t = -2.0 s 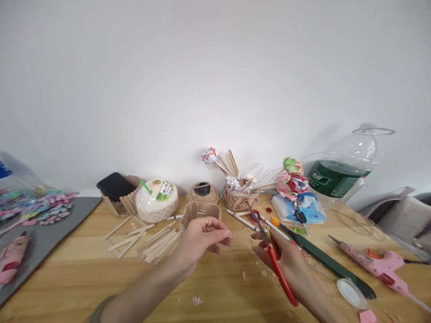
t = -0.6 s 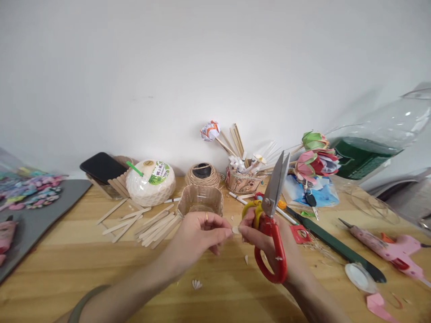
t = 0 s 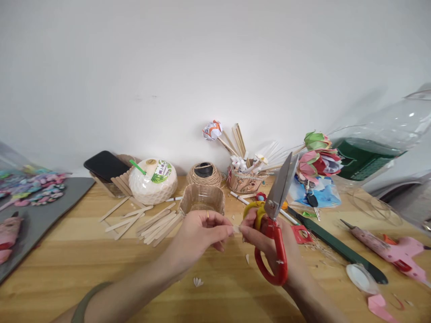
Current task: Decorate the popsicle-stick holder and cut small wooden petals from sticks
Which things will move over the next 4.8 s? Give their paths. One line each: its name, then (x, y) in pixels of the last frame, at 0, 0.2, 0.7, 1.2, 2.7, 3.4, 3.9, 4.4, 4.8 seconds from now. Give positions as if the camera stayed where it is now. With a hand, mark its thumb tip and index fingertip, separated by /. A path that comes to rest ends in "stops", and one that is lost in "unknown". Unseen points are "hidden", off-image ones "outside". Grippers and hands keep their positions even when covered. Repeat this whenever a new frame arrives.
red and yellow scissors: (271, 222) (274, 220) (273, 224) (250, 239) (242, 244) (242, 244) (242, 244) (246, 244) (246, 244)
small wooden petal: (236, 230) (237, 231) (236, 230) (218, 202) (217, 205) stops
left hand: (235, 229)/(234, 232) (236, 230)/(234, 233) (237, 228)/(233, 231) (217, 202)/(214, 203) (218, 204)/(214, 208) stops
right hand: (235, 228)/(247, 228) (238, 228)/(246, 230) (234, 227)/(248, 228) (236, 258)/(232, 247) (228, 260)/(236, 256) (231, 262)/(233, 257) (234, 261)/(229, 253) (234, 262)/(227, 255) (232, 270)/(228, 256)

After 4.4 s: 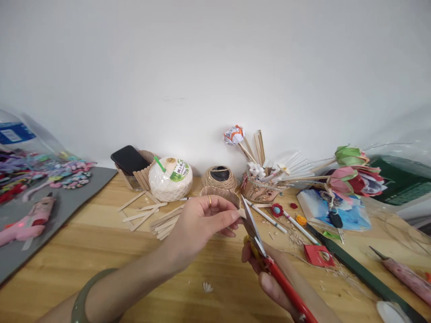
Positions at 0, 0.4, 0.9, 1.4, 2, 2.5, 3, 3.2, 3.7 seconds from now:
red and yellow scissors: (265, 257) (266, 258) (265, 258) (265, 259) (265, 259) (265, 258) (265, 259) (264, 259) (299, 320)
small wooden petal: (242, 214) (243, 213) (242, 213) (241, 213) (241, 214) (240, 214) (239, 214) (238, 214) (269, 263)
left hand: (244, 211)/(238, 216) (245, 212)/(239, 216) (245, 211)/(238, 216) (243, 212)/(237, 216) (242, 213)/(238, 216) (240, 213)/(237, 217) (239, 214)/(236, 217) (237, 214)/(236, 218) (268, 262)/(269, 266)
right hand: (254, 275)/(242, 266) (253, 284)/(244, 267) (258, 274)/(251, 268) (258, 275)/(254, 272) (256, 274)/(258, 277) (252, 269)/(260, 276) (248, 268)/(262, 277) (238, 263)/(261, 278) (279, 319)/outside

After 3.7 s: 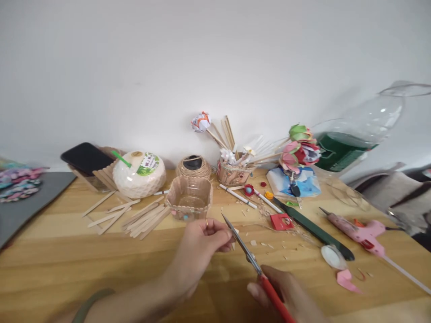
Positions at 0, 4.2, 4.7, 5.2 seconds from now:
red and yellow scissors: (261, 275) hidden hidden (285, 277)
small wooden petal: (234, 234) hidden hidden (227, 254)
left hand: (233, 233)/(233, 237) (204, 260)/(205, 265) (216, 262)/(209, 267) (224, 253)/(223, 258)

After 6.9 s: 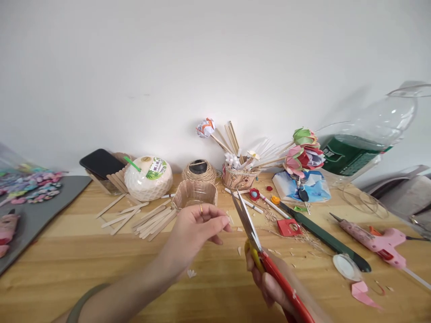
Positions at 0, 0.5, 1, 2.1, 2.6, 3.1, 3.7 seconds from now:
red and yellow scissors: (261, 254) (255, 259) (253, 257) (256, 260) (255, 260) (253, 261) (251, 260)
small wooden petal: (230, 220) (229, 211) (229, 210) (230, 212) (229, 211) (227, 210) (226, 211)
left hand: (230, 217)/(228, 223) (227, 209)/(227, 215) (227, 208)/(227, 215) (228, 209)/(228, 215) (228, 209)/(228, 215) (226, 208)/(226, 216) (222, 210)/(223, 218)
right hand: (260, 273)/(251, 275) (256, 276)/(244, 276) (255, 281)/(240, 273) (257, 280)/(249, 281) (248, 278)/(258, 283) (242, 276)/(255, 283) (241, 276)/(254, 284)

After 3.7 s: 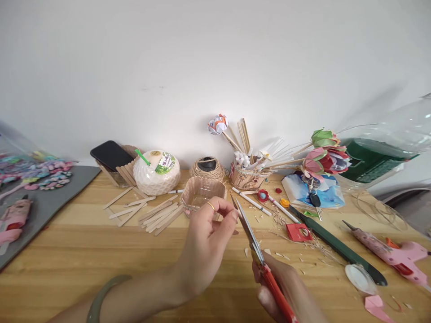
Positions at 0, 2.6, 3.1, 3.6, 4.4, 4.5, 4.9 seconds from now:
red and yellow scissors: (263, 265) hidden hidden (311, 271) (328, 292) stops
small wooden petal: (238, 212) (185, 273) (188, 272) (188, 272) hidden hidden hidden
left hand: (236, 211)/(237, 219) (180, 269)/(184, 275) (178, 268)/(182, 274) (183, 259)/(186, 268) (244, 230)/(249, 238) (245, 229)/(249, 236) (241, 231)/(247, 235)

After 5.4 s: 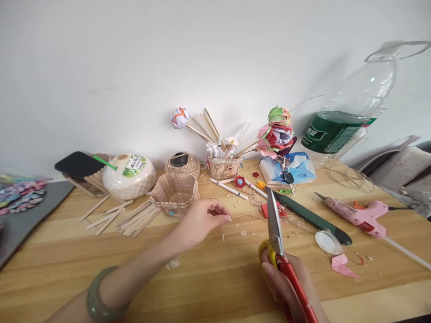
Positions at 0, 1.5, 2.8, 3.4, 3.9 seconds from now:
red and yellow scissors: (280, 257) (244, 213) (212, 247) (210, 245) (218, 247)
small wooden stick piece: (231, 218) (207, 226) (191, 203) stops
left hand: (228, 218)/(230, 218) (203, 226)/(202, 227) (189, 202)/(187, 207) (189, 203)/(188, 208) (188, 200)/(188, 204)
right hand: (262, 256)/(273, 279) (204, 221)/(218, 224) (193, 271)/(206, 262) (188, 264)/(218, 264) (196, 260)/(222, 267)

